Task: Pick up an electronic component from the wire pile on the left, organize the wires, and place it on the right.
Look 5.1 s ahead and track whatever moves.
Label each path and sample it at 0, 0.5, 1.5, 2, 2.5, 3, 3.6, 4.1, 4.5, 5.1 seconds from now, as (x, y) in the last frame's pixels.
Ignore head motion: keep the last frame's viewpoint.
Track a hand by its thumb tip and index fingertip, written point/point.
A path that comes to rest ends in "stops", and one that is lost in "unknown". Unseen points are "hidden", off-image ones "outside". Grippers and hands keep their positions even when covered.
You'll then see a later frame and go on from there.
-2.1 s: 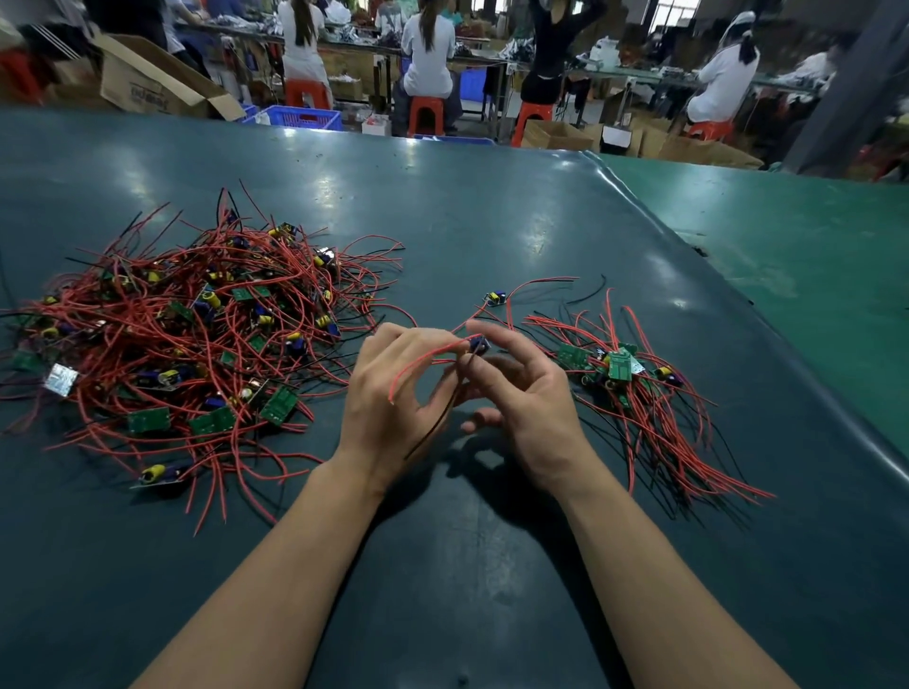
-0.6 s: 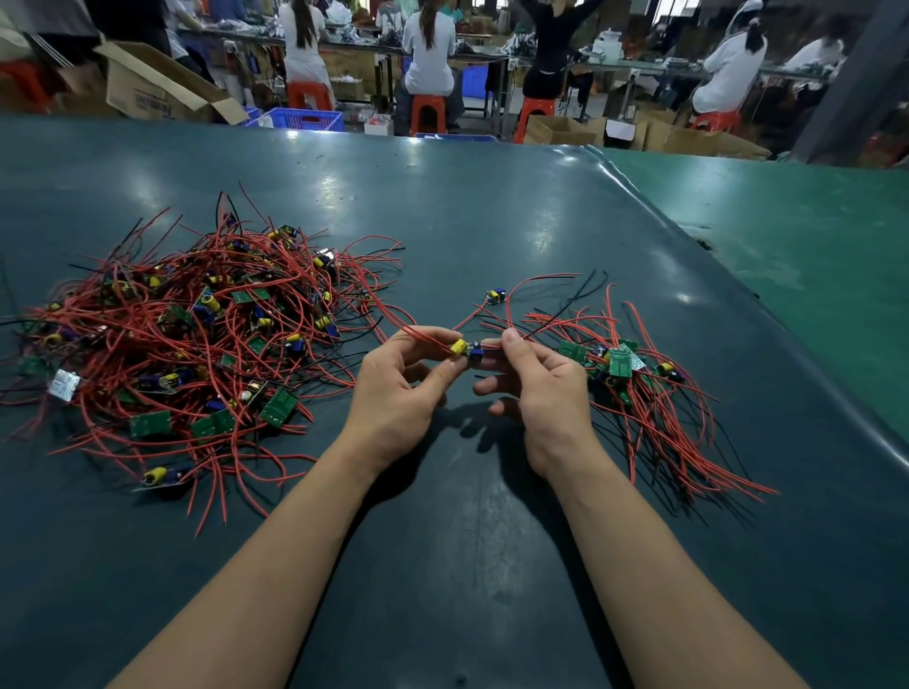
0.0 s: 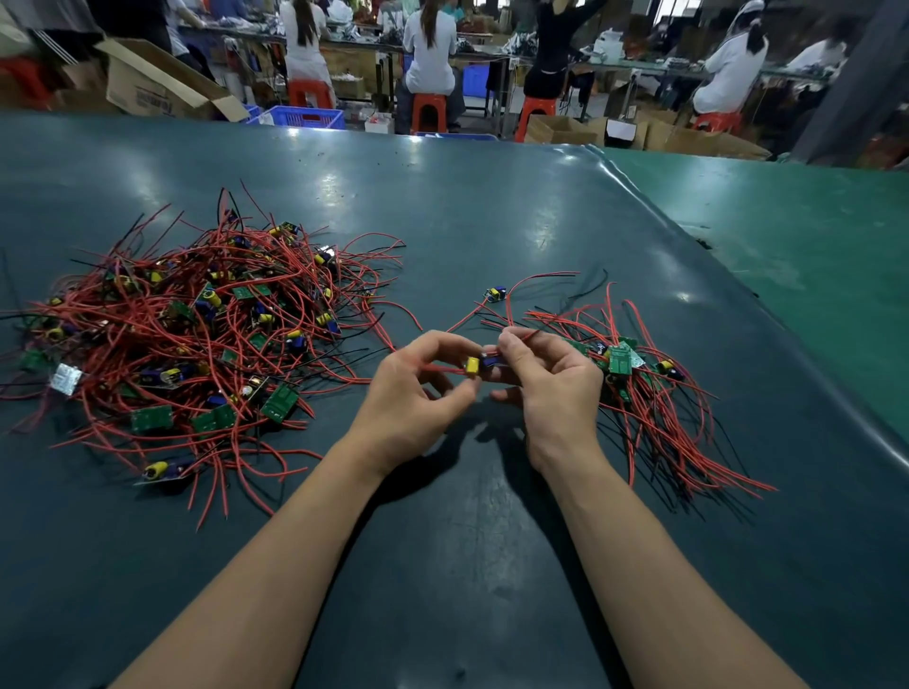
small circuit board with red and black wires: (480, 365) (465, 353) (468, 358) (468, 358) (463, 354) (458, 348) (391, 332) (486, 374) (481, 371) (472, 388)
left hand: (481, 380)/(480, 356) (477, 361)/(472, 356) (473, 364)/(475, 361) (471, 366)/(473, 361) (469, 363)/(468, 353) (465, 356)/(466, 348) (388, 291)/(386, 322) (484, 364)/(477, 372) (487, 377)/(471, 373) (490, 379)/(477, 390)
right hand: (500, 338)/(501, 333) (522, 326)/(517, 327) (592, 329)/(575, 318) (606, 322)/(592, 341) (485, 342)/(476, 344) (589, 309)/(577, 314) (513, 327)/(494, 341) (481, 343)/(467, 353) (477, 346)/(471, 357) (515, 333)/(510, 319)

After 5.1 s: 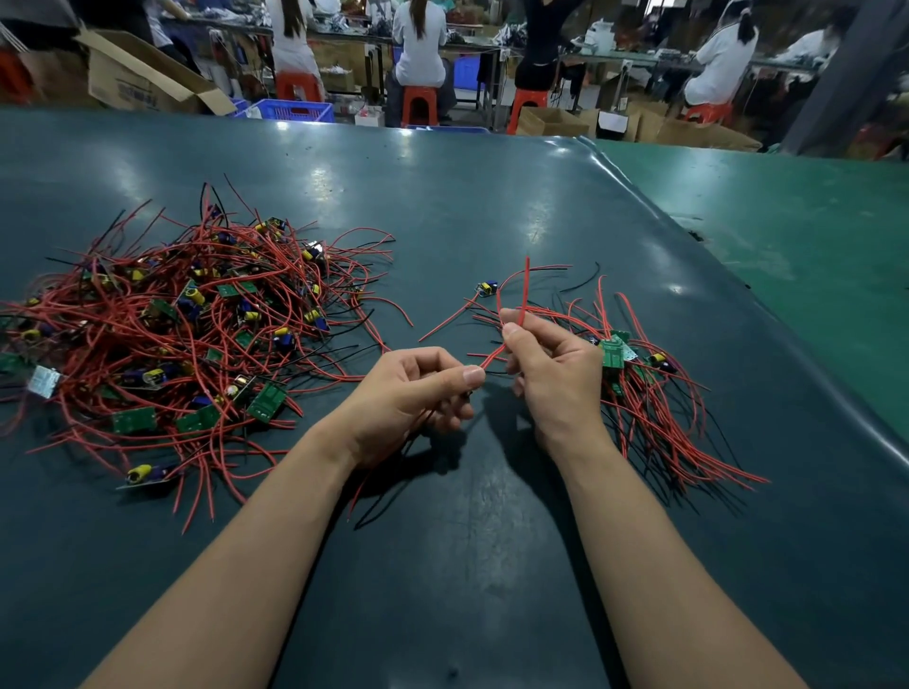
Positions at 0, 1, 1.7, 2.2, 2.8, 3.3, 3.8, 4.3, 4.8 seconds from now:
small circuit board with red and black wires: (463, 384) (467, 375) (467, 374) (567, 315) hidden hidden (586, 375) stops
small circuit board with red and black wires: (267, 402) (267, 402) (267, 402) (267, 402) (267, 402) (260, 409) (359, 370) (486, 320) (453, 353)
left hand: (481, 375)/(468, 386) (478, 377)/(463, 386) (468, 355)/(482, 365) (387, 311)/(399, 301) (359, 307)/(357, 314) (349, 353)/(344, 333) (428, 332)/(436, 318) (481, 363)/(458, 400) (443, 348)/(453, 341)
right hand: (506, 327)/(501, 313) (477, 340)/(470, 351) (469, 340)/(464, 396) (588, 292)/(568, 333) (559, 337)/(552, 333) (526, 329)/(507, 332) (422, 392)/(420, 347) (529, 308)/(517, 306) (462, 342)/(453, 343)

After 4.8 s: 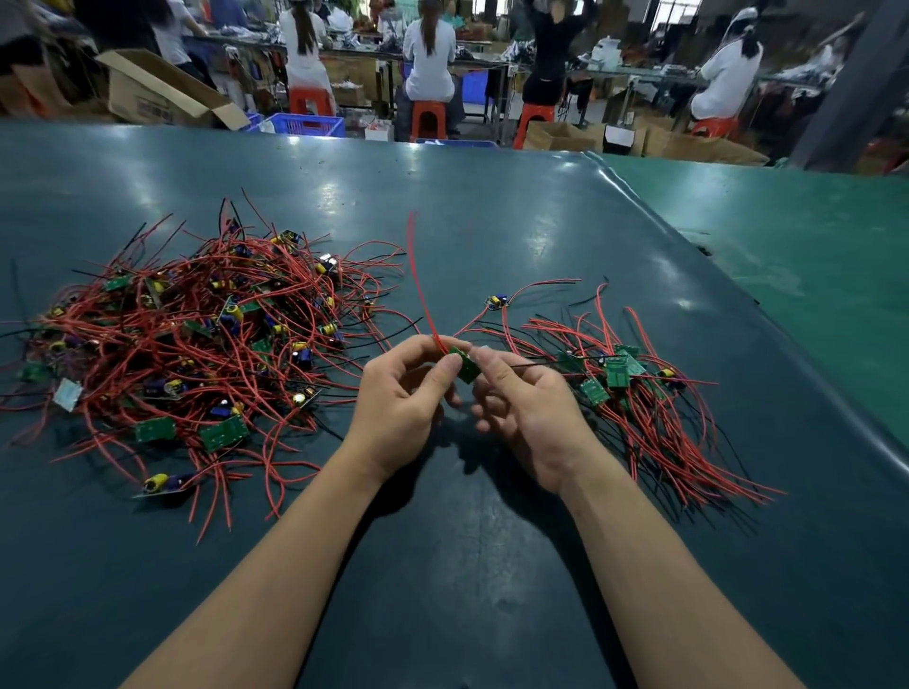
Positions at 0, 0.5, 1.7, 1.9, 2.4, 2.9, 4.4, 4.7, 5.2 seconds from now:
small circuit board with red and black wires: (464, 367) (481, 369) (462, 350) (468, 355) (470, 357) (468, 352) (473, 414) (477, 432) (468, 394)
left hand: (455, 362)/(464, 354) (477, 373)/(477, 363) (468, 362)/(455, 348) (473, 369)/(460, 353) (476, 370)/(463, 354) (470, 366)/(457, 348) (498, 390)/(494, 412) (501, 411)/(494, 430) (481, 369)/(496, 372)
right hand: (474, 355)/(464, 357) (487, 358)/(550, 308) (579, 325)/(554, 331) (583, 329)/(575, 347) (595, 331)/(586, 349) (499, 340)/(485, 350) (536, 327)/(514, 339) (558, 323)/(555, 358) (474, 368)/(452, 362)

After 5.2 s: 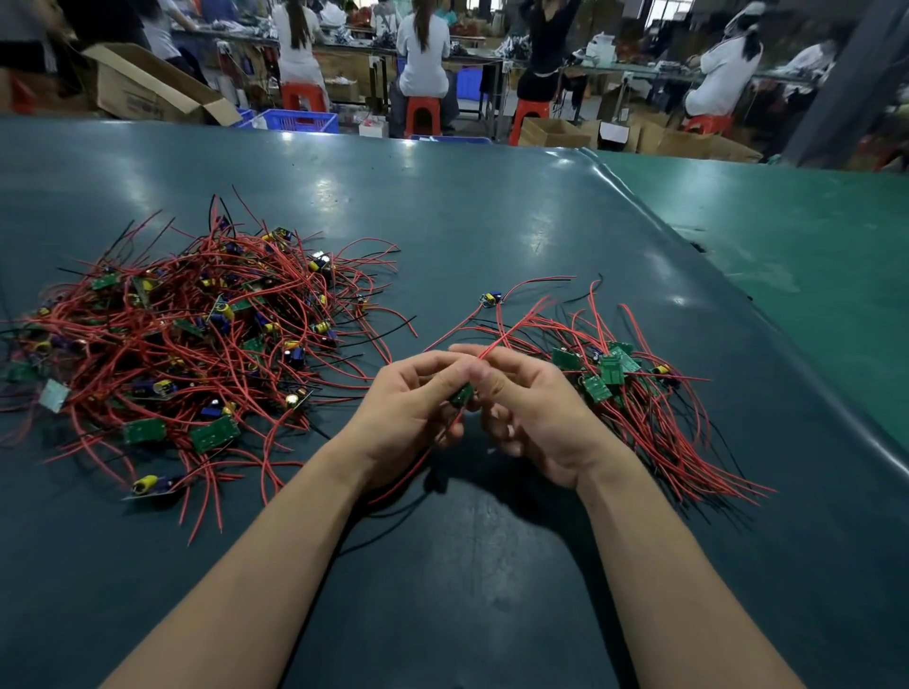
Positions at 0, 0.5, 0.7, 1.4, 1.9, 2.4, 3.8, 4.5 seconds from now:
small circuit board with red and black wires: (462, 393) (543, 325) (597, 335) (600, 356) (601, 372) stops
small circuit board with red and black wires: (293, 355) (293, 355) (293, 355) (293, 355) hidden hidden (471, 367) (467, 355)
left hand: (475, 368)/(490, 371) (417, 336)/(428, 321) (372, 314)/(390, 310) (383, 324)/(380, 348) (331, 351)/(324, 336) (335, 332)/(328, 329) (466, 370)/(462, 362) (449, 348)/(442, 339)
right hand: (468, 367)/(446, 361) (557, 313)/(568, 316) (610, 328)/(620, 344) (577, 348)/(555, 361) (523, 347)/(501, 375) (515, 346)/(496, 378) (472, 361)/(499, 327) (490, 350)/(494, 339)

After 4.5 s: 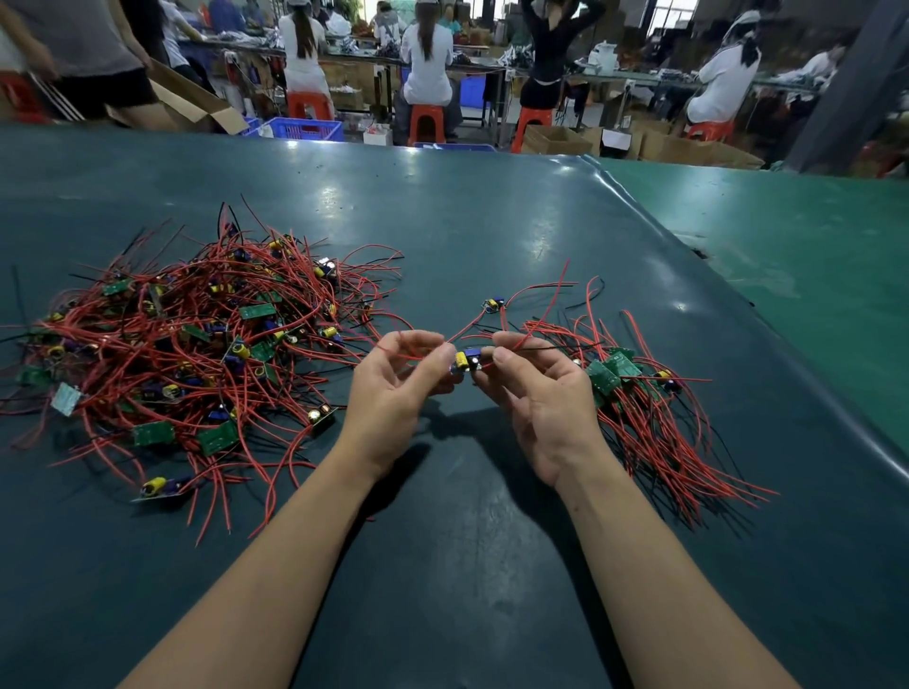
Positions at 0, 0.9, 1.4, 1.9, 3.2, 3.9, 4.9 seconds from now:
small circuit board with red and black wires: (469, 359) (460, 360) (463, 360) (467, 364) (406, 329) (484, 399) (475, 416)
left hand: (451, 353)/(444, 344) (465, 373)/(461, 359) (470, 376)/(466, 361) (468, 377)/(466, 367) (397, 314)/(402, 320) (488, 393)/(488, 407) (481, 412)/(475, 425)
right hand: (491, 355)/(495, 344) (473, 364)/(468, 351) (567, 324)/(556, 345) (580, 332)/(592, 300) (514, 329)/(494, 366) (524, 337)/(512, 350) (558, 331)/(545, 317)

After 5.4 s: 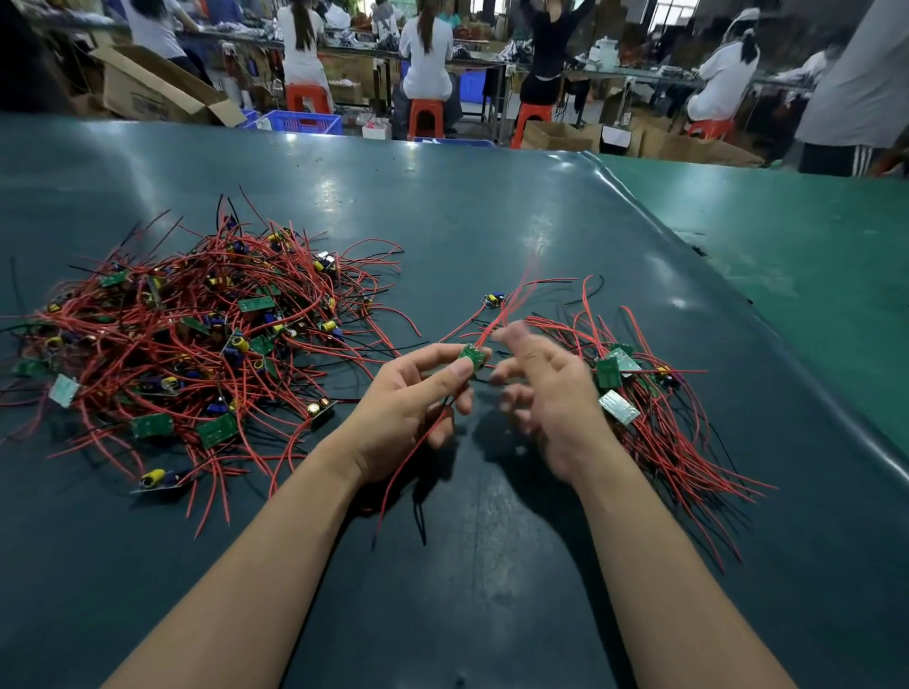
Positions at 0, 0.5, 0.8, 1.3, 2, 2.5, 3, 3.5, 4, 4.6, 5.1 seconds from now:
small circuit board with red and black wires: (473, 357) (565, 316) (660, 346) (562, 335) (633, 360) (615, 368) (597, 377) stops
small circuit board with red and black wires: hidden hidden hidden hidden hidden hidden hidden (392, 296) (443, 377) (471, 362) (472, 375)
left hand: (467, 366)/(483, 358) (432, 352)/(444, 337) (420, 351)/(426, 326) (423, 354)/(428, 327) (422, 355)/(430, 327) (411, 352)/(421, 339) (362, 369)/(357, 343) (421, 334)/(425, 326) (422, 341)/(438, 331) (450, 361)/(455, 356) (462, 366)/(448, 370)
right hand: (511, 325)/(496, 347) (583, 304)/(566, 331) (618, 333)/(636, 336) (571, 314)/(588, 297) (607, 339)/(641, 367) (604, 332)/(562, 355) (514, 335)/(495, 361) (455, 376)/(461, 345) (458, 370)/(458, 365) (487, 347)/(468, 359) (484, 352)/(473, 364)

